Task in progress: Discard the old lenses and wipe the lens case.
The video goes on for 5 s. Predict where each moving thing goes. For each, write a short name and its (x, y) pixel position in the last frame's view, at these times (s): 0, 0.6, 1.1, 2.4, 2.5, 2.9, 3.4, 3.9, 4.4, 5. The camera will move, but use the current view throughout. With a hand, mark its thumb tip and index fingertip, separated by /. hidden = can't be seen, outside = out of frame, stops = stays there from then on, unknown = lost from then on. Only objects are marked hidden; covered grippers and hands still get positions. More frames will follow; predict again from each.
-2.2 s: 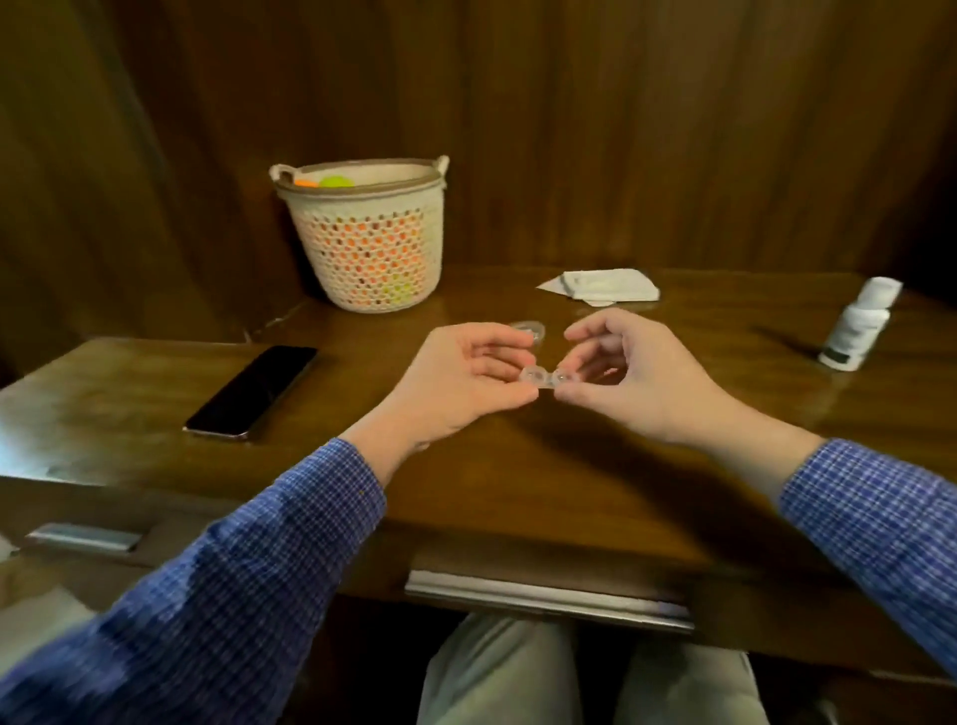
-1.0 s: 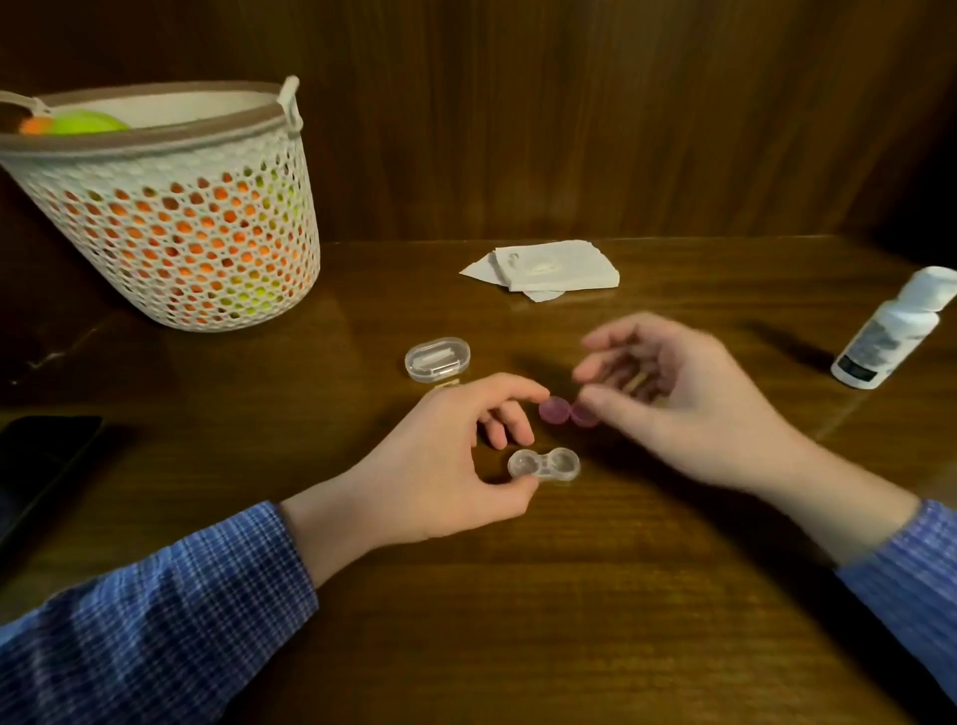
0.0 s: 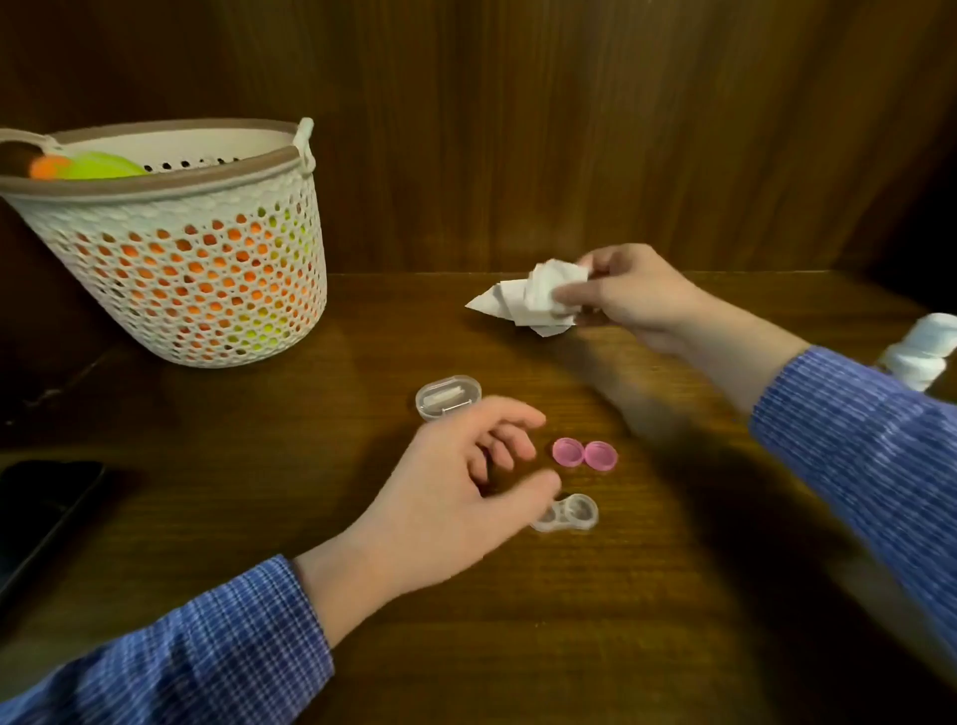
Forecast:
clear double-well contact lens case: (565, 514) (565, 514) (565, 514) (562, 507) (564, 509) (567, 508) (573, 456) (570, 467) (574, 460) (573, 502)
small white tissue: (553, 287) (593, 461) (593, 464) (601, 495) (601, 500) (605, 487) (614, 468) (615, 476) (614, 464) (619, 470)
left hand: (549, 476)/(549, 415) (557, 462)/(577, 457) (585, 468)/(603, 465) (568, 527)/(584, 506) (570, 528)/(586, 507) (571, 526)/(583, 511) (575, 493)/(594, 448) (567, 497)/(590, 481) (572, 495)/(588, 471) (571, 480)/(603, 469)
right hand: (550, 297)/(561, 291) (598, 457)/(594, 447) (605, 465)/(596, 449) (577, 507)/(585, 506) (589, 511)/(593, 514) (566, 502)/(585, 499) (578, 467)/(587, 477) (579, 478)/(600, 494) (575, 473)/(590, 476) (581, 472)/(588, 471)

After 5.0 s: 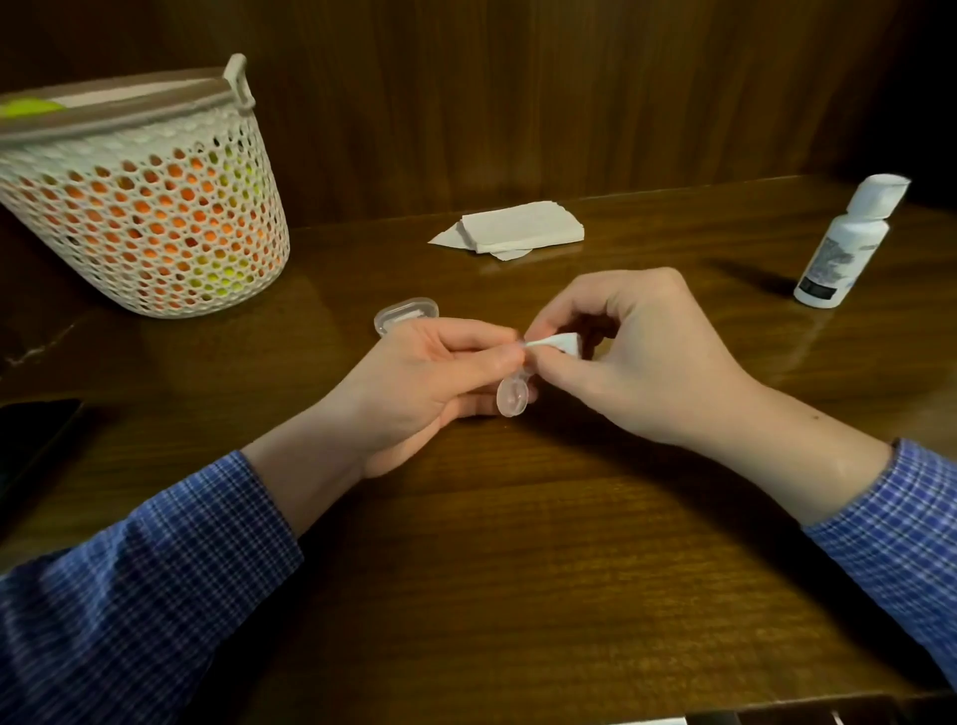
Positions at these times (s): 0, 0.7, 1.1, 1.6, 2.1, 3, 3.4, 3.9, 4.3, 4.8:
clear double-well contact lens case: (514, 383) (512, 356) (513, 370) (521, 366) (511, 342) (510, 360) (507, 384) (524, 365) (508, 337) (531, 366)
small white tissue: (555, 345) (541, 333) (546, 332) (537, 353) (530, 362) (554, 361) (548, 367) (537, 373) (549, 319) (561, 341)
left hand: (507, 357)/(541, 349) (498, 335)/(527, 314) (498, 343)/(530, 330) (505, 340)/(536, 320) (495, 336)/(516, 320) (502, 314)/(537, 376) (509, 364)/(533, 390) (509, 385)/(536, 344) (508, 349)/(542, 314) (515, 380)/(550, 342)
right hand: (518, 351)/(519, 344) (528, 335)/(524, 332) (521, 341)/(521, 333) (511, 344)/(526, 340) (516, 371)/(523, 362) (518, 374)/(534, 361) (512, 377)/(532, 371) (512, 359)/(516, 361) (538, 323)/(540, 322) (528, 347)/(545, 349)

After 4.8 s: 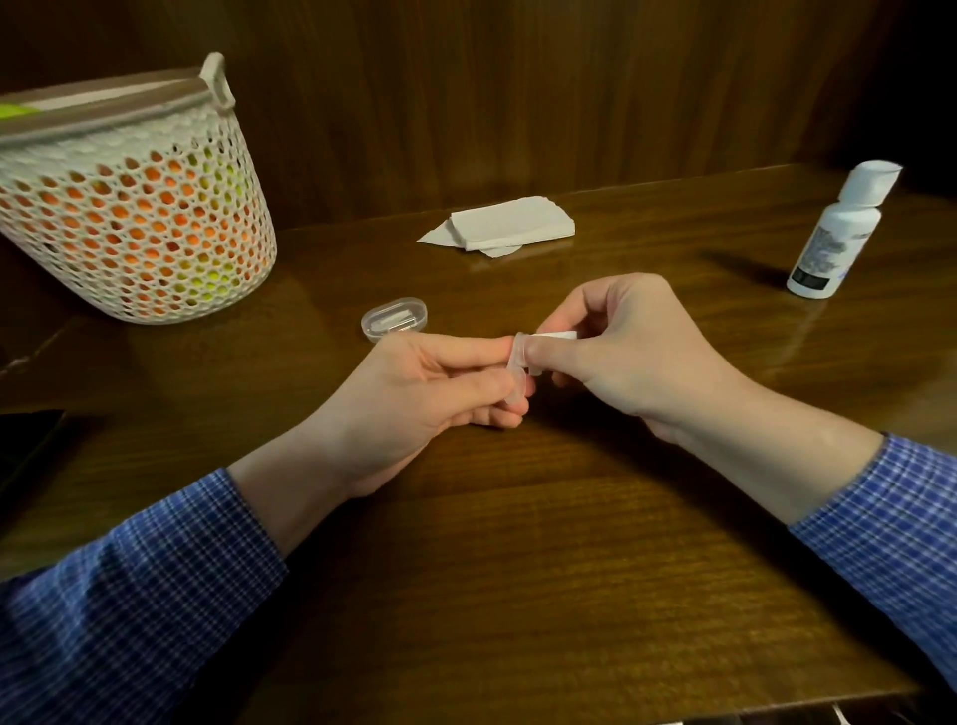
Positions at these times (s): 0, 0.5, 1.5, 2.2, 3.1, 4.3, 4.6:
clear double-well contact lens case: (517, 366) (493, 326) (491, 329) (505, 343) (497, 416) stops
small white tissue: (549, 339) (556, 307) (555, 298) (548, 325) (540, 336) (545, 324) (557, 324)
left hand: (502, 381)/(538, 341) (487, 341)/(519, 325) (482, 337)/(505, 306) (500, 350)/(534, 330) (470, 387)/(501, 397) (526, 351)/(530, 306) (530, 349)/(543, 304)
right hand: (516, 346)/(533, 348) (526, 299)/(546, 300) (527, 292)/(553, 287) (516, 317)/(529, 315) (518, 339)/(521, 331) (522, 330)/(530, 320) (523, 333)/(533, 307)

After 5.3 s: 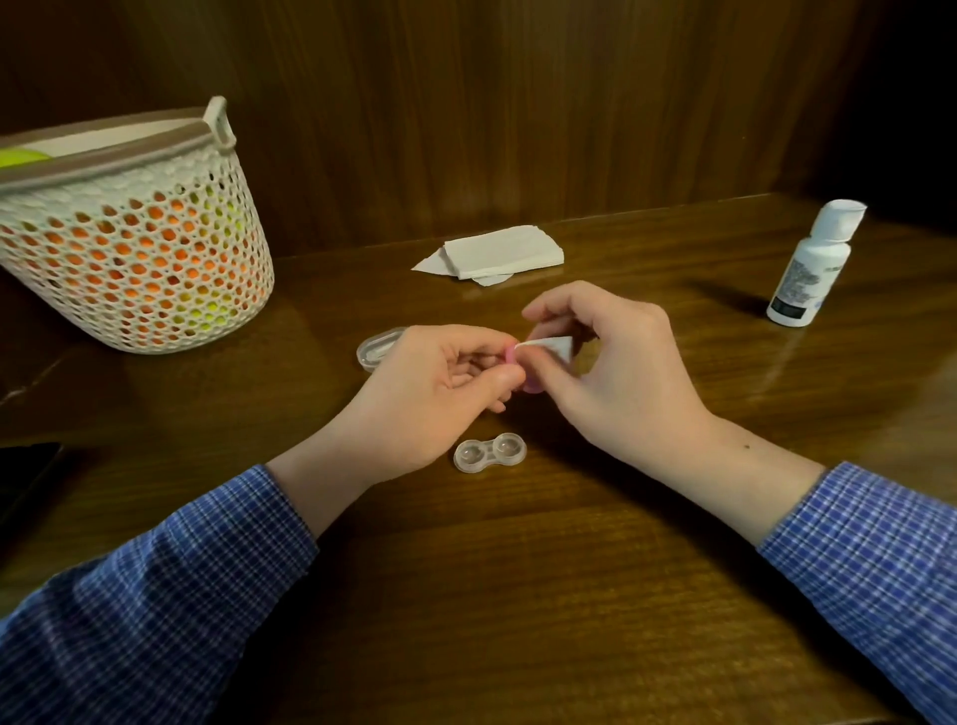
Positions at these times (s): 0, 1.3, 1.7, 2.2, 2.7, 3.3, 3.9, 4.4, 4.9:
small white tissue: (547, 348) (555, 336) (555, 318) (541, 378) (544, 364) (571, 355) (545, 387) (540, 378) (533, 347)
pink lens case cap: (513, 356) (513, 342) (513, 335) (512, 362) (513, 349) (474, 361) (470, 376) stops
pink lens case cap: (532, 387) (532, 387) (532, 387) (532, 387) (532, 387) (532, 387) (532, 387) (517, 401) (512, 337)
left hand: (515, 371)/(546, 352) (513, 363)/(536, 325) (503, 343)/(541, 337) (506, 376)/(531, 367) (509, 365)/(531, 359) (480, 372)/(487, 348) (514, 396)/(514, 359) (529, 401)/(529, 382) (507, 362)/(514, 321)
right hand: (517, 349)/(522, 306) (519, 326)/(538, 279) (526, 311)/(540, 293) (513, 365)/(520, 353) (519, 357)/(529, 333) (556, 351)/(560, 321) (535, 385)/(532, 358) (508, 390)/(528, 362) (508, 334)/(534, 306)

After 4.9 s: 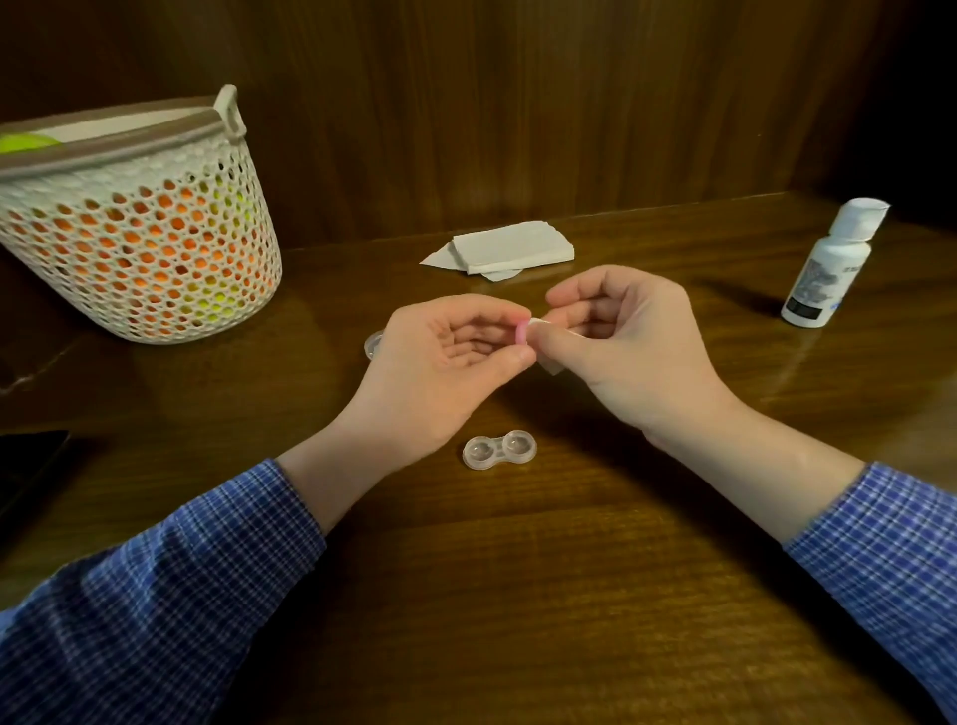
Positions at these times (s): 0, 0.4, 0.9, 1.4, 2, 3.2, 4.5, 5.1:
small white tissue: (544, 344) (560, 341) (562, 336) (554, 375) (561, 342) (564, 347) (557, 340) (561, 348)
pink lens case cap: (525, 333) (525, 339) (526, 334) (531, 351) (522, 355) (522, 358) (526, 341) (519, 358)
left hand: (517, 358)/(526, 317) (515, 357)/(534, 326) (517, 353)/(532, 306) (527, 359)/(537, 314) (509, 351)/(540, 354) (510, 330)/(542, 360) (518, 354)/(522, 299) (520, 386)/(524, 338)
right hand: (519, 330)/(546, 302) (529, 335)/(535, 286) (522, 327)/(543, 287) (516, 347)/(533, 311) (531, 335)/(545, 280) (520, 344)/(541, 290) (520, 343)/(546, 309) (510, 345)/(545, 303)

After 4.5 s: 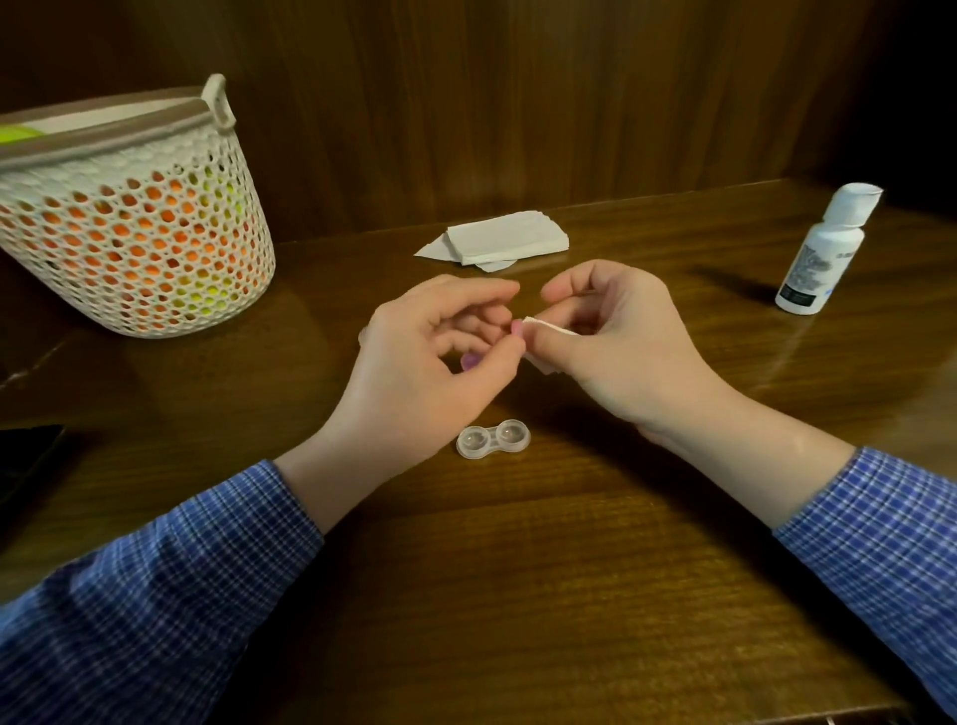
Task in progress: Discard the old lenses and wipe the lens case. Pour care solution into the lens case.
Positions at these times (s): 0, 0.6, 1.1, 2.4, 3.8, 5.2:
clear double-well contact lens case: (493, 438) (493, 438) (493, 438) (493, 438) (578, 435) (416, 449)
small white tissue: (547, 327) (548, 335) (597, 313) (438, 284) stops
pink lens case cap: (517, 329) (511, 347) (541, 348) (539, 358) (539, 358) hidden
white care solution bottle: (827, 250) (827, 250) (827, 250) (827, 250) (827, 250) (476, 339)
left hand: (510, 343)/(514, 287) (513, 375)/(517, 327) (549, 349)/(555, 328) (461, 379)/(467, 351) (605, 431)/(615, 374) (405, 297)/(413, 252)
right hand: (513, 332)/(538, 298) (503, 334)/(537, 292) (572, 294)/(581, 283) (441, 264)/(436, 268) (832, 289)/(894, 259) (431, 344)/(436, 328)

